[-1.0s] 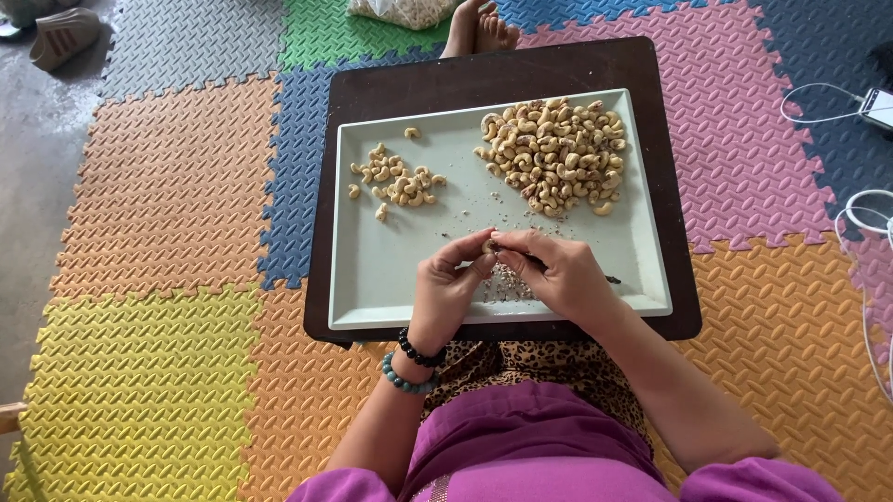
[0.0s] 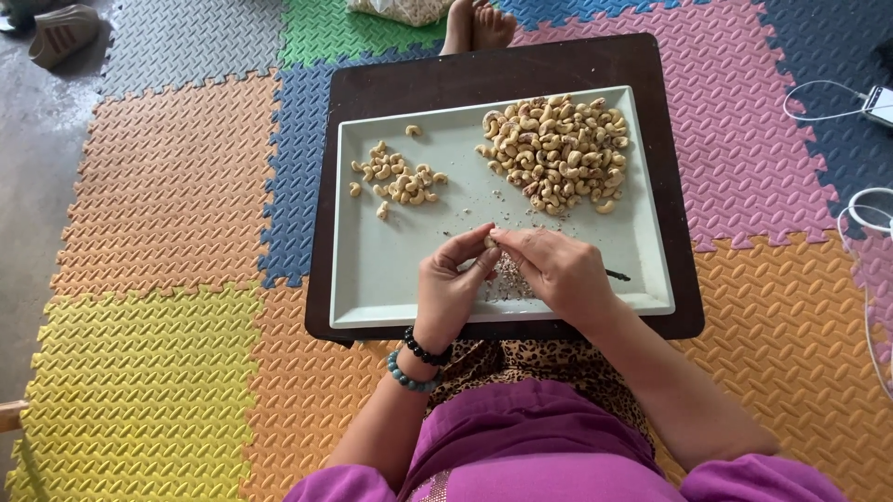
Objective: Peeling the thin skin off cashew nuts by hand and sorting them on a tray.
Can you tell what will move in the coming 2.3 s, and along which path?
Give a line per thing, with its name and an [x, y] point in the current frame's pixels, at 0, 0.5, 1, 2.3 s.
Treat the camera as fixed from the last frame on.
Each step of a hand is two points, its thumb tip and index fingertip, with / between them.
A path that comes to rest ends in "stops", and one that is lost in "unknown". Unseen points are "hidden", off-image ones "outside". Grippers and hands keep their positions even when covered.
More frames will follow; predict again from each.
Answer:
right hand: [508, 246]/[496, 237] [505, 250]/[496, 239] [508, 242]/[503, 226] [739, 216]/[742, 211]

